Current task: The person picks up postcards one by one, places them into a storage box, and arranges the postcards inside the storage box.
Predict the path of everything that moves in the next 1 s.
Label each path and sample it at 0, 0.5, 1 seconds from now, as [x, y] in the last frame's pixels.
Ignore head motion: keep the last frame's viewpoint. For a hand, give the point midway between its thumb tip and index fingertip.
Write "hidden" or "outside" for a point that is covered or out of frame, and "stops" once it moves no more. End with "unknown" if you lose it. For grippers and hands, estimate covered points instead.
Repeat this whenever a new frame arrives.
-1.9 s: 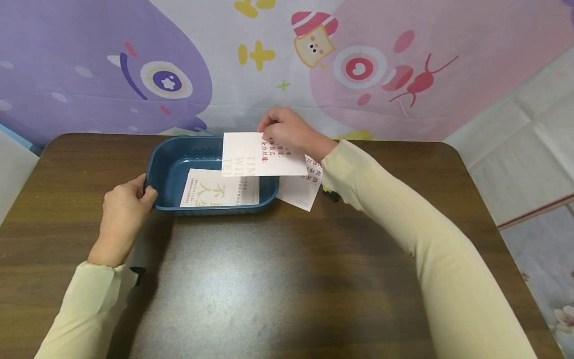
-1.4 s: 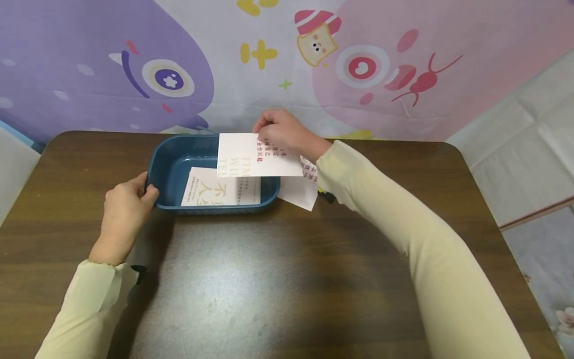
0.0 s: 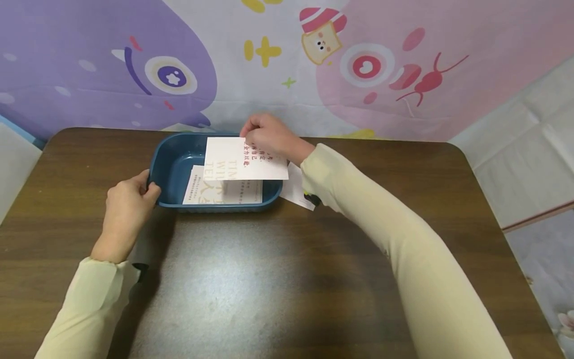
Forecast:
white postcard with red Chinese text and gold 'TIME WILL TELL': [246, 159] [239, 159] [233, 160]

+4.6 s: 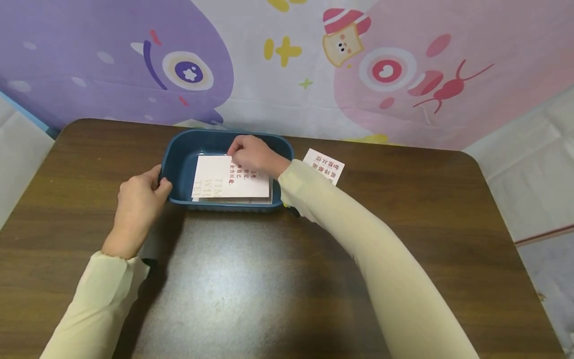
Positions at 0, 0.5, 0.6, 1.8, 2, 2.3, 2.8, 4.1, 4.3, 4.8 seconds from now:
white postcard with large red Chinese characters: [323, 169] [323, 169] [323, 169] [323, 169] [323, 169] [323, 169] [323, 169] [332, 185] [333, 186] [351, 188]
right hand: [232, 157] [235, 161] [236, 162] [237, 165] [237, 164] [241, 158] [276, 142] [335, 173] [336, 173] [336, 180]

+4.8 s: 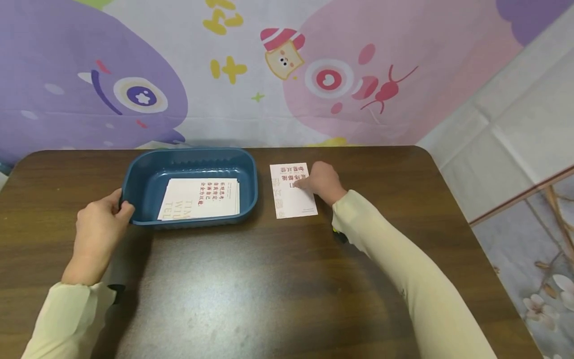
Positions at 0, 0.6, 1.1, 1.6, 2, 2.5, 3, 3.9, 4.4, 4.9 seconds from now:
white postcard with large red Chinese characters: [293, 189] [298, 188] [303, 171] [300, 162] [284, 157] [268, 157] [258, 159] [238, 161] [227, 161] [216, 163]
right hand: [300, 184] [304, 174] [305, 154] [294, 145] [277, 141] [261, 141] [251, 143] [233, 144] [225, 145] [218, 147]

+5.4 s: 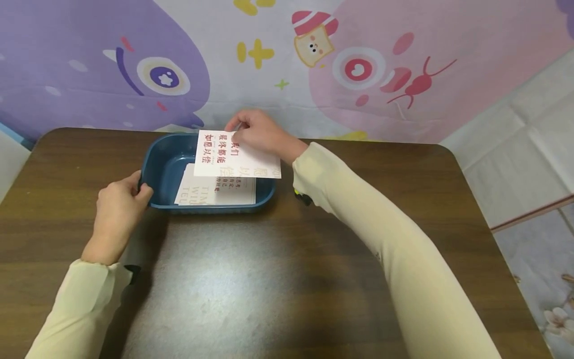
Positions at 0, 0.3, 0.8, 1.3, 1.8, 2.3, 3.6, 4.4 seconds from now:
white postcard with large red Chinese characters: [238, 155] [234, 153] [227, 155] [221, 159] [219, 165] [215, 170] [214, 183] [214, 184]
right hand: [231, 137] [227, 137] [222, 139] [215, 143] [212, 149] [209, 154] [210, 166] [211, 168]

